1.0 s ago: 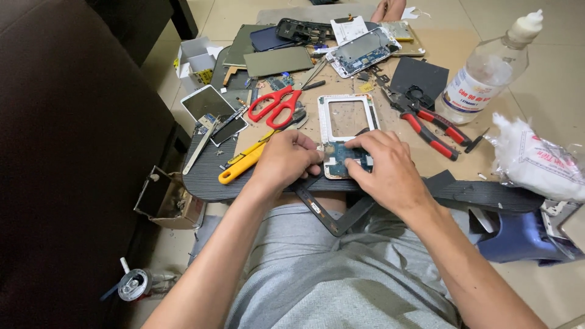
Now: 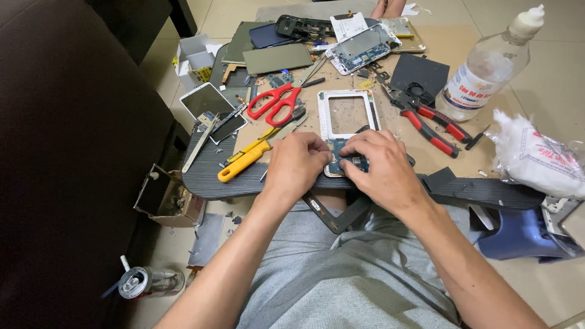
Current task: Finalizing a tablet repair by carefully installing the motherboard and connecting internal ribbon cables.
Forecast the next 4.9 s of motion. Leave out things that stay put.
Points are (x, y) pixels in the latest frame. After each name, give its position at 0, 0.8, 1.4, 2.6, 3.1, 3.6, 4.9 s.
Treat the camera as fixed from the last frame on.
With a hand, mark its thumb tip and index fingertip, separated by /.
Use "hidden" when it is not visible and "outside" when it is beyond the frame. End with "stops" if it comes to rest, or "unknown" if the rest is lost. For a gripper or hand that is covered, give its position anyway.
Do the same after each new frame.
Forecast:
left hand: (324, 158)/(327, 154) (327, 159)/(331, 156) (328, 158)/(330, 159) (326, 158)/(330, 153) (325, 164)/(326, 153) (321, 164)/(321, 161) (320, 159)/(310, 166)
right hand: (344, 164)/(342, 155) (349, 161)/(342, 155) (347, 162)/(343, 158) (364, 142)/(359, 135) (343, 161)/(339, 155) (341, 161)/(337, 154) (341, 168)/(338, 155)

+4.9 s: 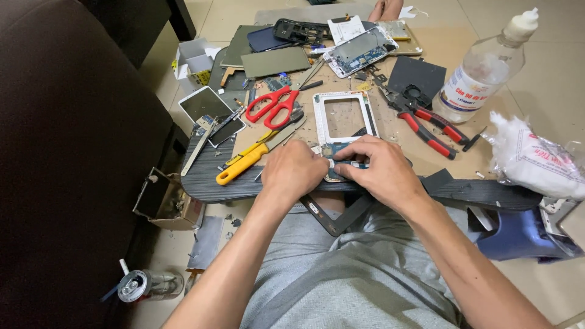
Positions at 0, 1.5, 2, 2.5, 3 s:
left hand: (319, 162)/(309, 169) (321, 160)/(315, 164) (321, 159)/(315, 163) (322, 162)/(316, 164) (274, 141)/(267, 136)

